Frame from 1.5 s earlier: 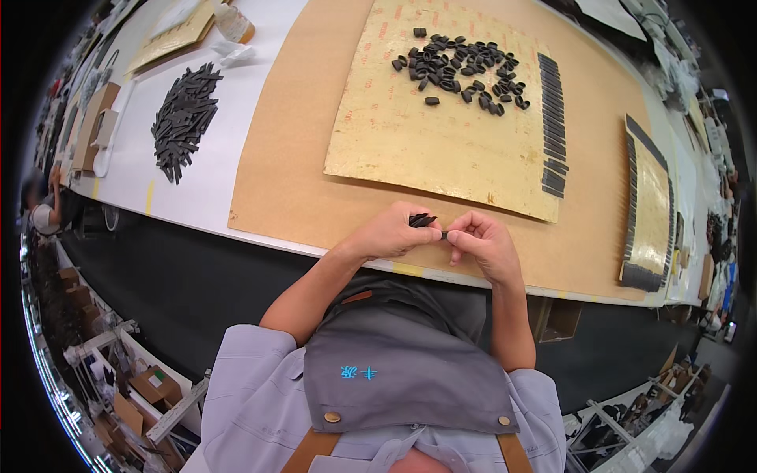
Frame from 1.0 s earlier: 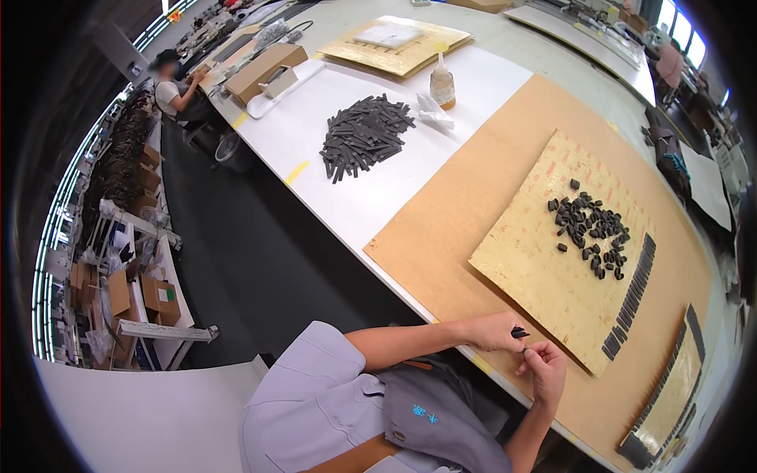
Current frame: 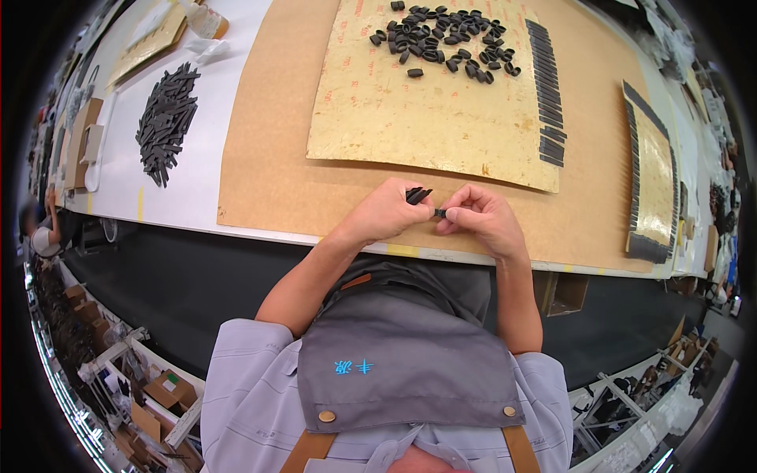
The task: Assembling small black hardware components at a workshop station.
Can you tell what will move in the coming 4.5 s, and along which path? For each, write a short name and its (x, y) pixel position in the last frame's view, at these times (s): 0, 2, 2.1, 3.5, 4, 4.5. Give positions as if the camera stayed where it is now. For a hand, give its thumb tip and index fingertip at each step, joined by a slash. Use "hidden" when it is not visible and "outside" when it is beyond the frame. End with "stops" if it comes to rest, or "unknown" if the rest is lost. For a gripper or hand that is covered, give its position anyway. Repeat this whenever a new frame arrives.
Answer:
bundle of black strips: (418, 195) (417, 196) (417, 198) (432, 198) (410, 193) (424, 178)
small black loop strip: (440, 213) (438, 213) (436, 214) hidden (472, 101) hidden
left hand: (433, 210)/(426, 214) (431, 211)/(425, 216) (431, 212)/(426, 216) (442, 223)/(434, 220) (427, 178)/(436, 190) (440, 172)/(454, 173)
right hand: (451, 210)/(450, 208) (445, 210)/(449, 204) (443, 211)/(448, 205) (445, 217)/(453, 230) (471, 120)/(475, 126) (435, 181)/(433, 178)

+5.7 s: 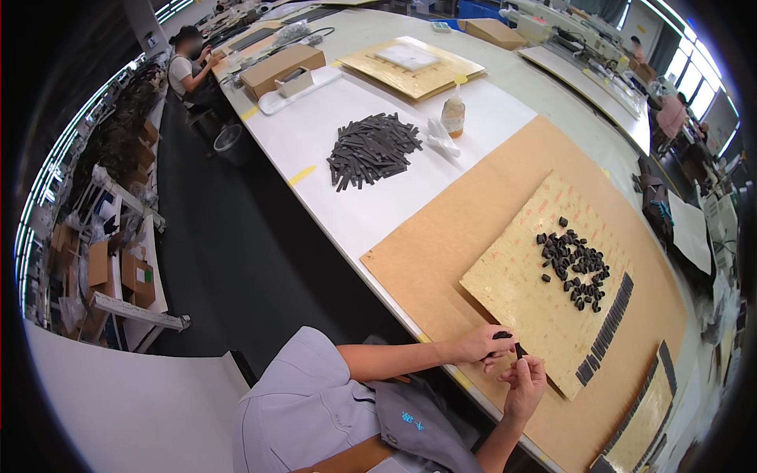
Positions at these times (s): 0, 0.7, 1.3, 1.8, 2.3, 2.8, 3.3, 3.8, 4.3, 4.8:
bundle of black strips: (500, 339) (497, 349) (494, 346) (494, 349) (494, 352) (493, 351) (494, 351) (495, 352) (493, 352) (499, 357)
small black loop strip: (520, 351) (507, 363) (502, 365) (505, 371) (501, 371) (499, 369) (499, 370) (498, 368) (501, 372) (502, 366)
left hand: (515, 338)/(510, 347) (506, 360)/(503, 357) (502, 363)/(494, 363) (500, 365)/(492, 365) (498, 365)/(491, 365) (498, 365)/(490, 365) (496, 365)/(489, 365) (497, 365)/(489, 365) (498, 366)/(491, 367) (501, 370)/(495, 369)
right hand: (524, 359)/(522, 359) (512, 363)/(512, 363) (507, 366)/(508, 366) stops

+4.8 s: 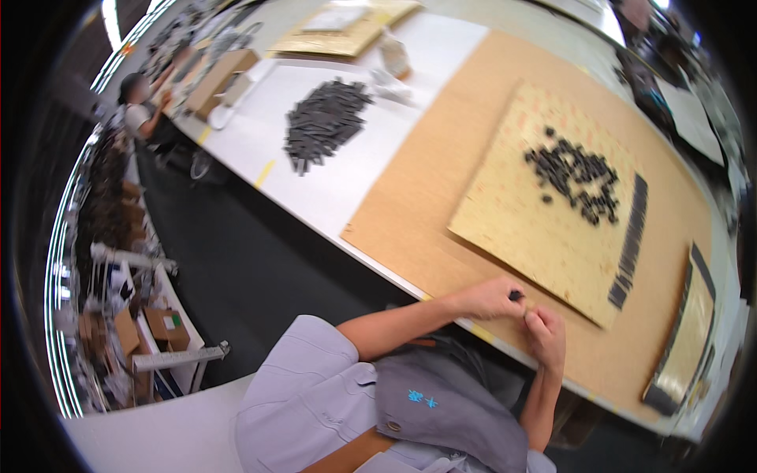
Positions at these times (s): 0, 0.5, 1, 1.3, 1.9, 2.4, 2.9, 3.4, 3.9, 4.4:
bundle of black strips: (516, 296) (498, 283) (499, 290) (512, 301) (518, 288) (507, 279) (503, 287) (500, 278) (505, 274) (512, 285)
small black loop strip: (522, 305) (522, 297) (521, 302) (532, 312) (542, 299) (532, 290) (525, 310) hidden hidden hidden
left hand: (522, 310)/(515, 310) (515, 301)/(515, 294) (515, 305)/(515, 297) (526, 314)/(525, 308) (534, 299)/(532, 295) (527, 294)/(526, 291) (521, 306)/(522, 302) (519, 276)/(528, 282) (519, 268)/(528, 271) (531, 287)/(532, 290)
right hand: (528, 313)/(525, 327) (525, 304)/(529, 296) (522, 308)/(524, 302) (534, 314)/(537, 310) (537, 303)/(538, 304) (533, 298)/(532, 298) (535, 308)/(530, 313) (564, 253)/(560, 266) (515, 280)/(518, 280) (541, 290)/(539, 289)

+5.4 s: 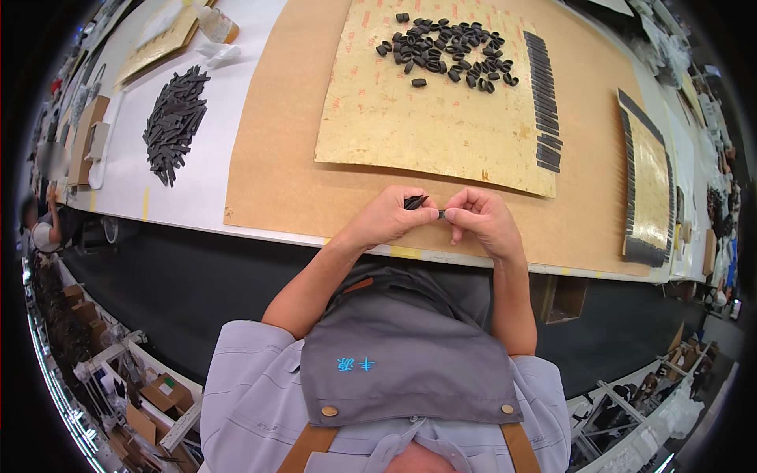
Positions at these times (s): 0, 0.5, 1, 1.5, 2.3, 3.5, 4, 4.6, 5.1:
bundle of black strips: (414, 202) (417, 198) (420, 200) (420, 201) (418, 209) (415, 185) (403, 194) (394, 185) (404, 193)
small black loop strip: hidden hidden hidden hidden hidden hidden hidden (447, 176) (431, 202)
left hand: (438, 212)/(432, 218) (436, 210)/(430, 215) (434, 214)/(426, 219) (434, 214)/(427, 219) (433, 220)/(427, 223) (434, 194)/(437, 200) (416, 182)/(432, 180) (414, 180)/(424, 184) (432, 204)/(421, 202)
right hand: (450, 212)/(449, 212) (461, 213)/(455, 205) (450, 213)/(451, 210) (447, 213)/(452, 208) (453, 212)/(452, 208) (456, 188)/(458, 202) (415, 198)/(416, 192) (460, 186)/(461, 185) (441, 205)/(436, 201)

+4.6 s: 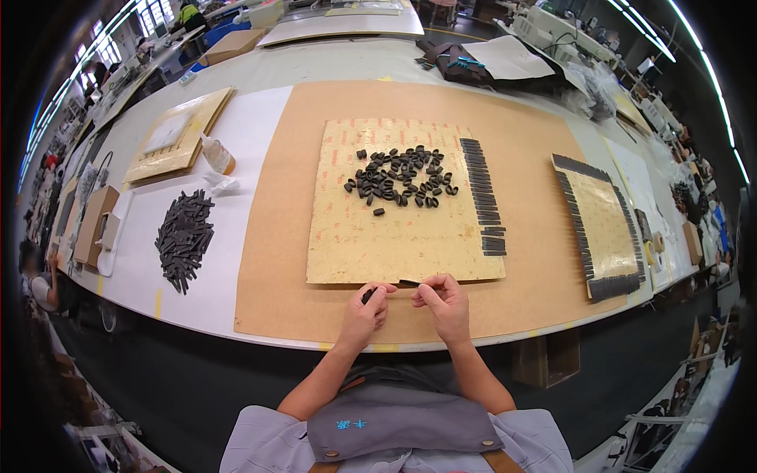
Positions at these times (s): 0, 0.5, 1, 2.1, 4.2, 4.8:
bundle of black strips: (369, 296) (377, 301) (380, 308) (386, 304) (383, 303) (375, 310)
small black loop strip: (409, 283) (400, 304) (404, 312) (412, 314) (406, 312) (392, 271)
left hand: (384, 290)/(393, 291) (400, 306)/(392, 306) (401, 314)/(398, 315) (402, 313)/(399, 317) (399, 311)/(395, 315) (398, 321)/(392, 323)
right hand: (421, 287)/(421, 287) (408, 306)/(403, 303) (411, 309)/(409, 310) (421, 312)/(415, 309) (416, 293)/(415, 303) (399, 324)/(403, 336)

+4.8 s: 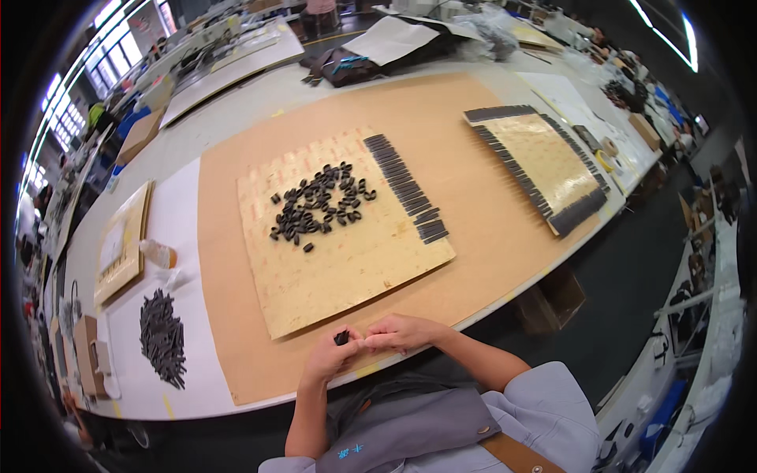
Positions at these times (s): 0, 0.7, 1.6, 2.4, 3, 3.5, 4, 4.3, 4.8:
bundle of black strips: (342, 338) (323, 339) (348, 325) stops
small black loop strip: (340, 297) (304, 255) stops
small black loop strip: hidden hidden (369, 312) (371, 323) (378, 324) (374, 329) stops
left hand: (367, 340)/(363, 344) (321, 321)/(331, 314) (359, 315)/(364, 310) (366, 328)/(367, 329) (366, 328)/(365, 333) stops
right hand: (368, 343)/(378, 352) (343, 326)/(348, 319) (370, 304)/(369, 305) (375, 319)/(376, 317) (386, 321)/(379, 317) (380, 323)/(378, 323) (376, 325)/(376, 320) stops

